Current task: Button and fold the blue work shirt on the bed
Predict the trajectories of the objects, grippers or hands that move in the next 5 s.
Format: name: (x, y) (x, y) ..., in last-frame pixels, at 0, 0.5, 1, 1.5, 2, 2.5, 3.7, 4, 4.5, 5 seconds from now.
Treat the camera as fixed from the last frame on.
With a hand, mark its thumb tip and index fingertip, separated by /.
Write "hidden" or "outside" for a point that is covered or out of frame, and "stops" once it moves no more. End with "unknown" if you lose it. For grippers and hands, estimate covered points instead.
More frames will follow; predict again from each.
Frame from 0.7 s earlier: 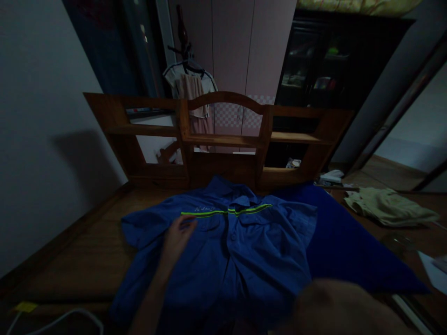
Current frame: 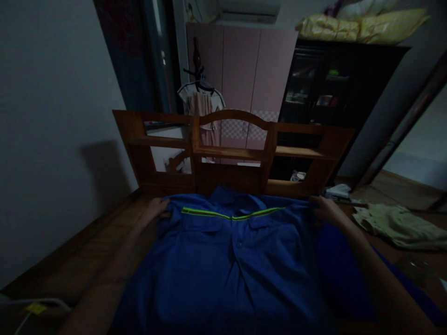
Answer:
blue work shirt: (227, 261) (233, 251) (229, 253) (232, 256) (231, 254) (229, 250) (228, 253) stops
right hand: (312, 213)/(307, 210) (298, 198)/(296, 187) (245, 266)/(244, 255) (254, 254)/(249, 248) (247, 254)/(240, 251) (245, 247)/(244, 247) stops

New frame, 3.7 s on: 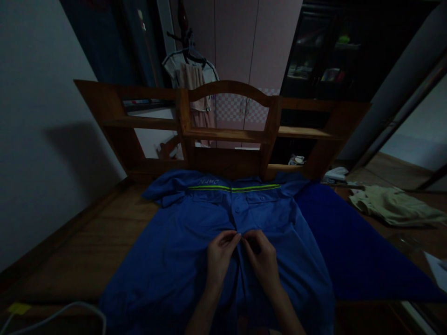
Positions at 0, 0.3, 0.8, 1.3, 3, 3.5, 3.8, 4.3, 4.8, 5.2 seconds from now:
blue work shirt: (227, 244) (228, 245) (227, 246) (226, 245) (231, 253) (231, 253) (233, 253) (232, 225) (226, 225) (222, 226)
left hand: (239, 235)/(238, 233) (237, 234)/(236, 234) (238, 236)/(235, 232) (241, 241)/(239, 236) (241, 318)/(244, 294) unknown
right hand: (247, 240)/(245, 241) (246, 240)/(245, 241) (248, 240)/(245, 239) (249, 239)/(245, 241) (332, 259)/(332, 255) (323, 237)/(328, 234) (310, 228)/(309, 229) (297, 191)/(300, 185) (248, 222)/(242, 222) (245, 217)/(239, 220)

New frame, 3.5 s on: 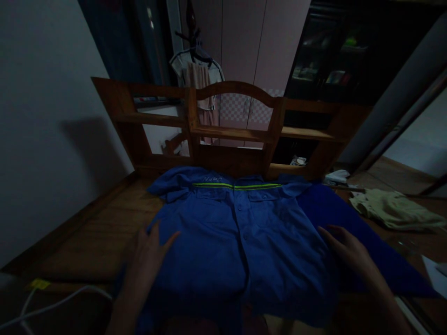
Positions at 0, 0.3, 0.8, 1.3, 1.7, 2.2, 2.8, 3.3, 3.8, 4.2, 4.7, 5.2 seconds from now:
blue work shirt: (234, 244) (235, 244) (234, 218) (228, 219) (224, 220) stops
right hand: (321, 232)/(325, 231) (308, 223)/(308, 225) (297, 189)/(301, 183) (250, 216)/(244, 216) (247, 212)/(241, 214) (250, 205)/(246, 205) (246, 207)/(244, 207) (246, 207)/(246, 207) (245, 208)/(245, 206) (248, 204)/(247, 205) (247, 205)/(246, 203) (247, 206)/(243, 203)

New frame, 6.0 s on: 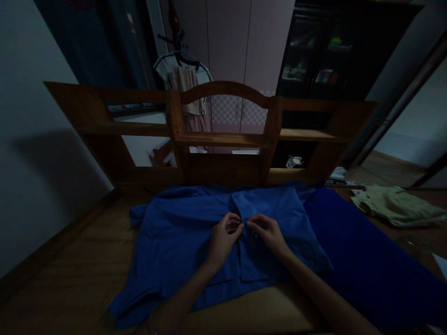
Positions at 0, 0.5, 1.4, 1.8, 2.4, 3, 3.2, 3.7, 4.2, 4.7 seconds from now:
blue work shirt: (220, 245) (220, 245) (224, 245) (227, 246) (228, 247) (227, 253) (227, 252) (226, 253) stops
left hand: (244, 226)/(241, 221) (242, 228)/(245, 224) (246, 248)/(238, 252) (245, 257)/(247, 253) (249, 271)/(253, 264) (249, 269)/(256, 265) (247, 271)/(255, 267) (246, 274)/(253, 270) (250, 272)/(246, 273) (247, 274)/(242, 266)
right hand: (250, 223)/(248, 224) (249, 225)/(248, 228) (249, 287)/(245, 281) (266, 270)/(265, 267) (273, 259)/(274, 260) (273, 275)/(263, 274) (266, 278)/(261, 277) (261, 276)/(259, 276) stops

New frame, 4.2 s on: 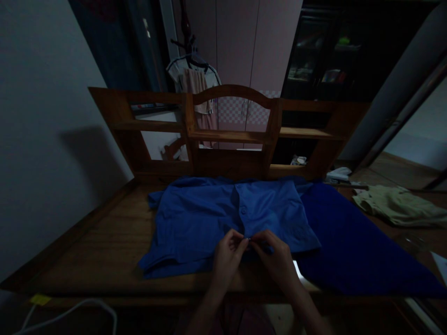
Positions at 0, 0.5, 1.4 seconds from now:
left hand: (248, 239)/(245, 241) (246, 241)/(243, 236) (223, 246)/(224, 235)
right hand: (256, 244)/(254, 243) (254, 244)/(253, 243) (283, 234)/(281, 227)

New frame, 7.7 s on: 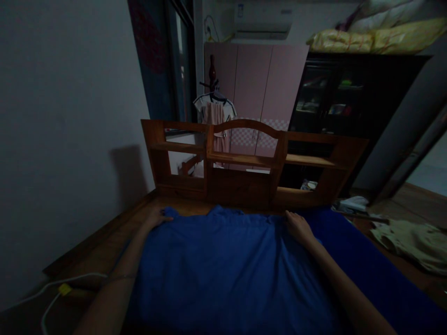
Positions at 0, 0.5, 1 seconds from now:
right hand: (287, 223)/(284, 217) (304, 254)/(305, 242) (319, 285)/(313, 279)

